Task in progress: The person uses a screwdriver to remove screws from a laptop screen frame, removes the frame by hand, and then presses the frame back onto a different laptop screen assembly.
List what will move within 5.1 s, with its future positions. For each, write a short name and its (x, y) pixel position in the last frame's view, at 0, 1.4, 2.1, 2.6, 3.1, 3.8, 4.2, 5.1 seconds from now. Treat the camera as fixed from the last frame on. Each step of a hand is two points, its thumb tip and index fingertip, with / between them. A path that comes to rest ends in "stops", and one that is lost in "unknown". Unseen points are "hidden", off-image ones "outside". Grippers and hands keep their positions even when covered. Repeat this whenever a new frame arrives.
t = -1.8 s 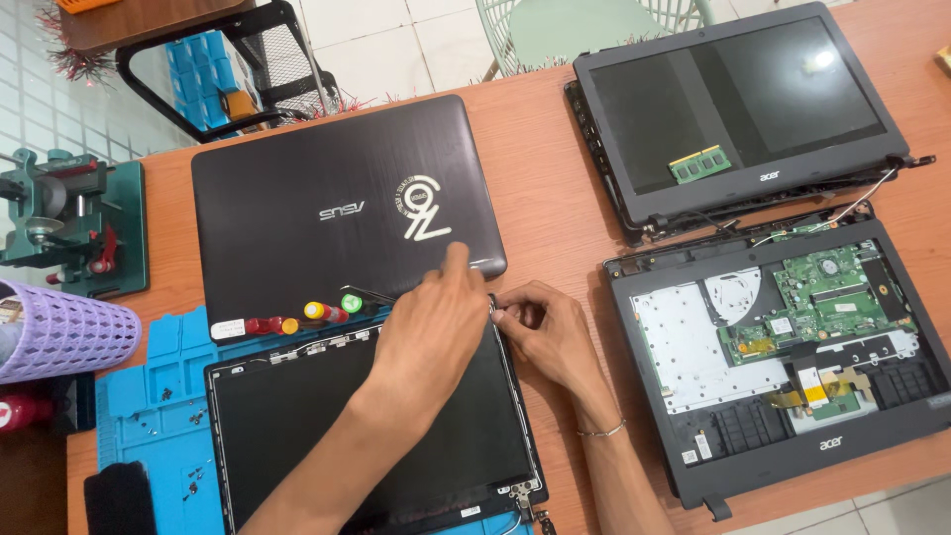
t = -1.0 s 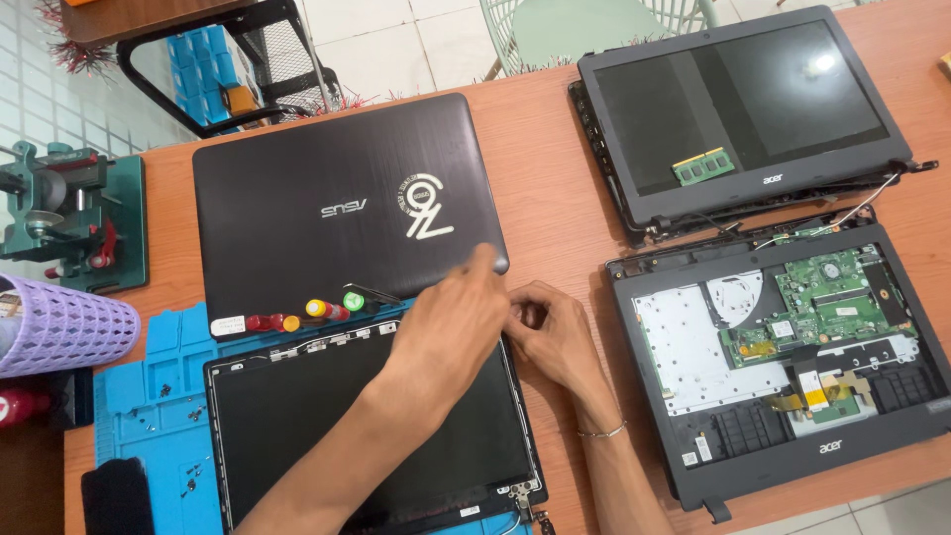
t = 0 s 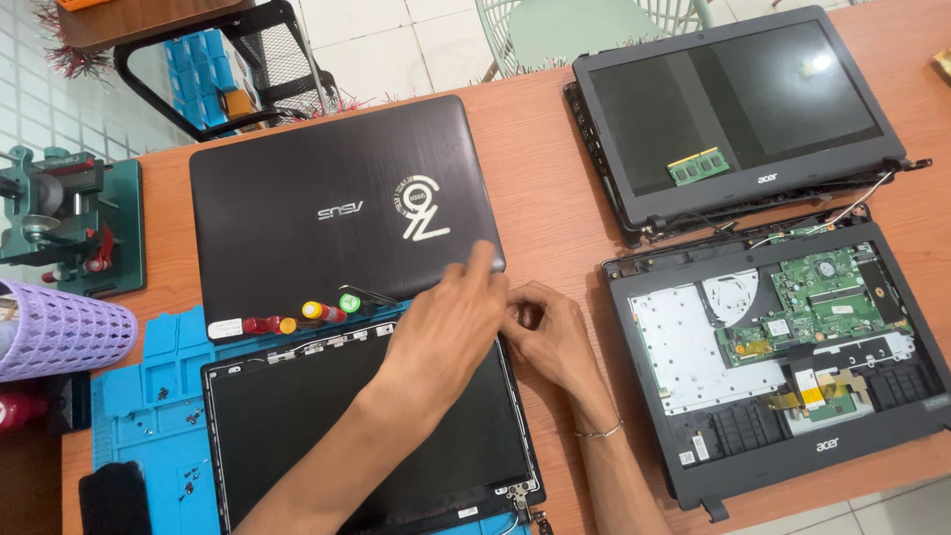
left hand: (472, 313)/(474, 295) (471, 306)/(466, 299) (471, 319)/(482, 303) (433, 315)/(441, 298) (389, 321)/(400, 303) (407, 311)/(405, 306) (410, 310)/(407, 308) (239, 443)/(223, 423)
right hand: (497, 315)/(504, 308) (497, 318)/(498, 305) (497, 320)/(505, 315) (488, 320)/(489, 298) (455, 324)/(453, 301) (442, 325)/(445, 307) (453, 324)/(455, 308) (489, 351)/(499, 308)

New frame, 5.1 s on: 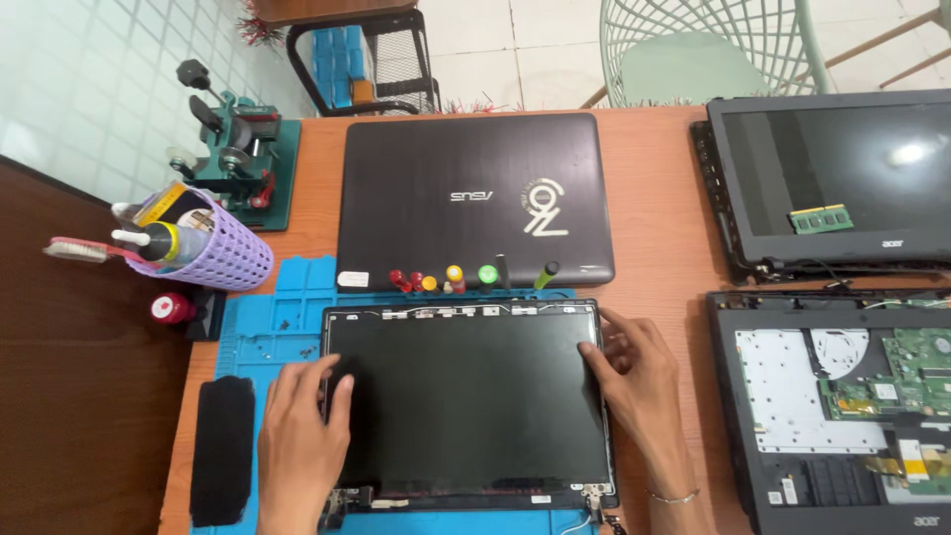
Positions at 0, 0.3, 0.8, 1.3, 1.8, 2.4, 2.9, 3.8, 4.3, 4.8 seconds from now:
black Acer screen bezel frame: (850, 416) (850, 416) (850, 416) (850, 416) (850, 416) (850, 416) (850, 416) (850, 416) (830, 391) (829, 395)
left hand: (348, 380)/(335, 360) (342, 407)/(315, 379) (318, 415)/(311, 396) (302, 421)/(309, 393) (309, 471)/(308, 436) (326, 446)/(307, 418) (328, 439)/(315, 413) (651, 419)/(638, 427) (715, 406)/(697, 405) (724, 409)/(697, 403)
right hand: (583, 347)/(598, 308) (583, 348)/(600, 316) (594, 364)/(610, 360) (603, 374)/(613, 358) (603, 399)/(620, 363) (593, 429)/(610, 393) (609, 417)/(616, 394) (881, 451)/(881, 438) outside outside

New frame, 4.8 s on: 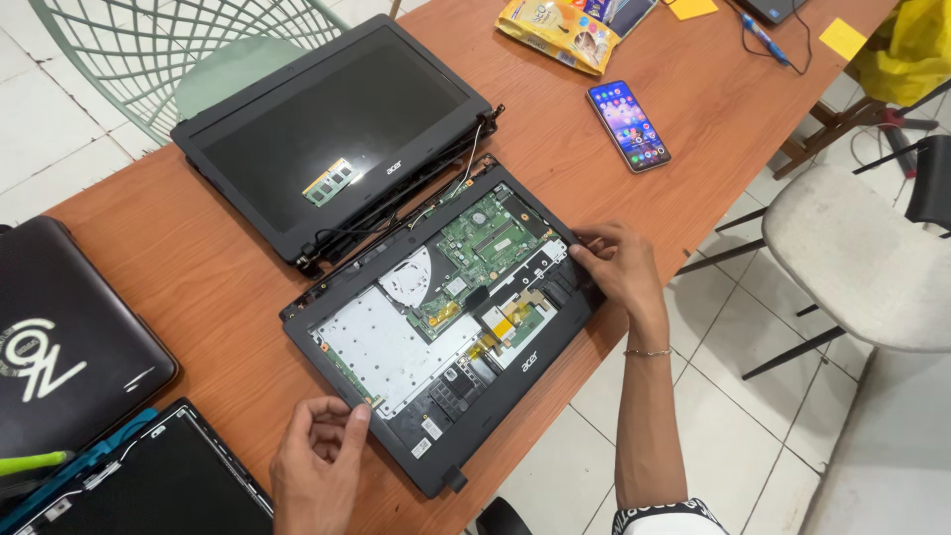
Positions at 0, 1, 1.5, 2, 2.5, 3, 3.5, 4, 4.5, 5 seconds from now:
black Acer screen bezel frame: (450, 321) (329, 410) outside outside outside outside outside outside outside outside
left hand: (364, 408)/(349, 417) outside outside outside outside outside outside outside outside outside
right hand: (572, 250)/(574, 231) (491, 330)/(490, 309) (330, 491)/(329, 452) outside/(263, 507) (280, 527)/(278, 490) outside/(284, 489) outside/(253, 499) outside/(256, 481) stops

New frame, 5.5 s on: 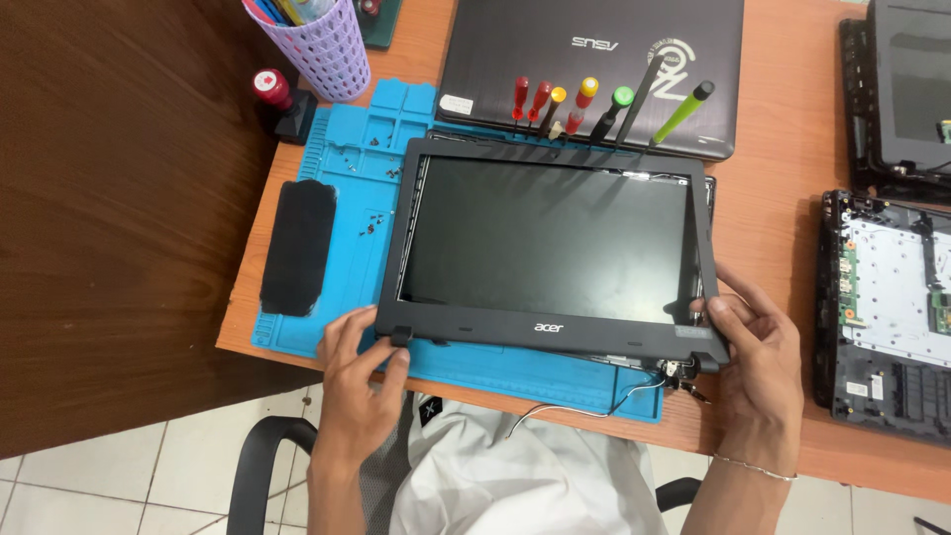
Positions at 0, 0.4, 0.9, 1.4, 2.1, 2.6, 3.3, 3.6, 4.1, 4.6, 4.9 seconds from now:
left hand: (406, 355)/(405, 351) (416, 374)/(415, 346) (425, 387)/(418, 357) (424, 387)/(420, 355) (393, 294)/(384, 273) (395, 281)/(389, 265) (401, 273)/(392, 258) (401, 270)/(392, 257) (417, 222)/(405, 207) (451, 139)/(448, 121) (448, 127)/(447, 116)
right hand: (709, 304)/(715, 266) (705, 307)/(713, 268) (691, 308)/(715, 269) (686, 310)/(716, 273) (703, 318)/(714, 286) (702, 320)/(714, 295) (695, 321)/(713, 300) (691, 324)/(709, 303) (708, 276)/(724, 260) (704, 183)/(702, 189) (696, 181)/(697, 188)

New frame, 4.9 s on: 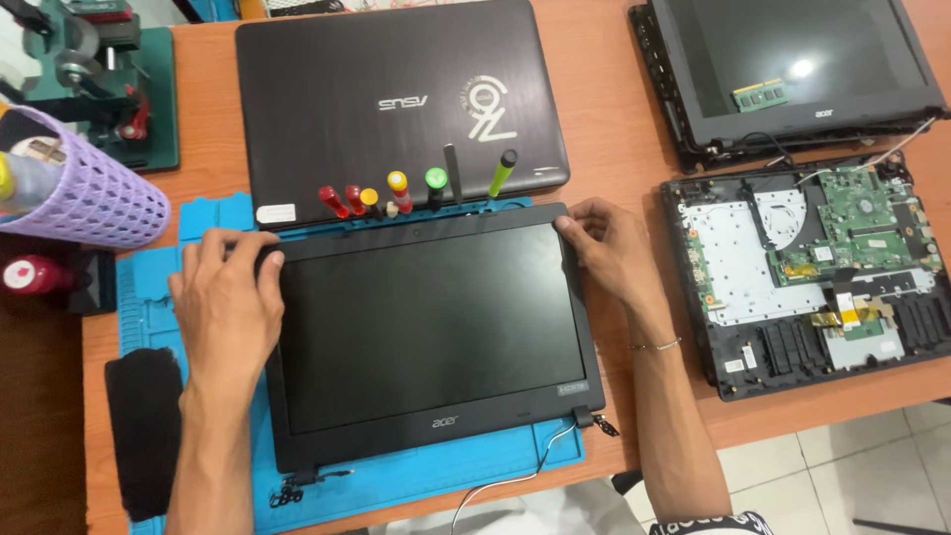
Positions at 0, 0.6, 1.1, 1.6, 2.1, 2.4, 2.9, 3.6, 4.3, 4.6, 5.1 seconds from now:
black Acer screen bezel frame: (431, 330) (438, 337) (440, 340) (444, 343) (450, 344) (450, 346) (452, 351) stops
laptop screen assembly with bare LCD panel: (431, 328) (438, 335) (439, 338) (443, 341) (449, 343) (449, 345) (451, 349) (451, 355) (450, 357) (455, 356) (457, 353)
left hand: (278, 257)/(275, 243) (425, 284)/(423, 274) (545, 223)/(528, 237) (553, 223)/(539, 235) (567, 232)/(544, 243) (532, 237)/(517, 246) (529, 250)/(510, 247) (504, 249)/(492, 251) (523, 259)/(498, 261) (516, 255)/(500, 255) (462, 252)/(455, 257)
right hand: (560, 222)/(565, 225) (574, 213)/(561, 227) (582, 214)/(567, 232) (582, 222)/(566, 236) (580, 234)/(572, 244) (582, 233)/(575, 245) (578, 243)/(573, 246) (552, 257)/(550, 253) stops

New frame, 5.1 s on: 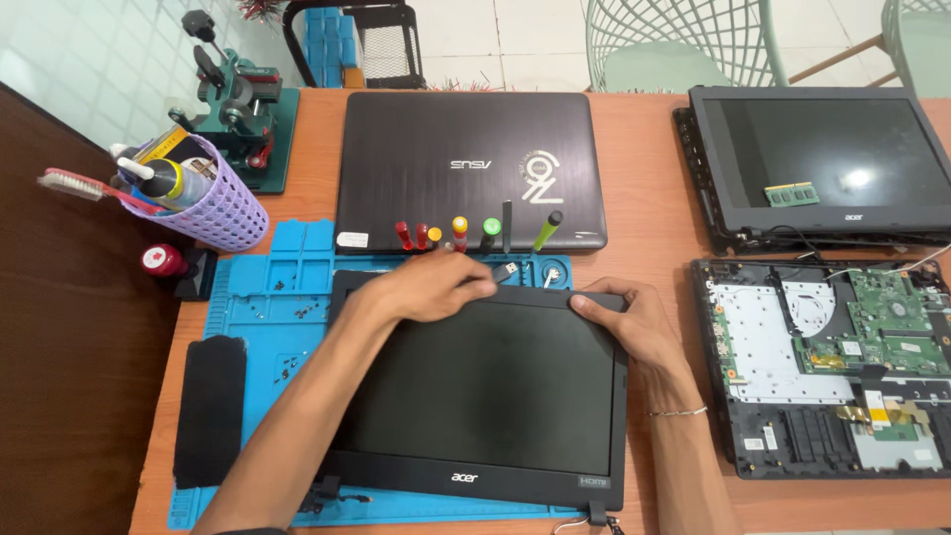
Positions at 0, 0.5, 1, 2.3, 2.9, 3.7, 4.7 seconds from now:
black Acer screen bezel frame: (473, 385) (472, 388) (473, 388) (471, 393) (474, 395) (481, 387) (494, 379)
laptop screen assembly with bare LCD panel: (473, 383) (472, 387) (473, 386) (471, 391) (474, 394) (480, 385) (493, 378)
left hand: (490, 289)/(482, 293) (455, 293)/(448, 291) (495, 300)/(485, 300) (469, 299)/(462, 300) (416, 293)/(410, 298) (342, 277)/(347, 291) (349, 335)/(352, 343)
right hand: (574, 301)/(576, 302) (573, 301)/(572, 301) (571, 302)/(573, 302) (569, 305)/(569, 303) (568, 303)/(569, 303) (614, 285)/(595, 295) (628, 273)/(613, 282)

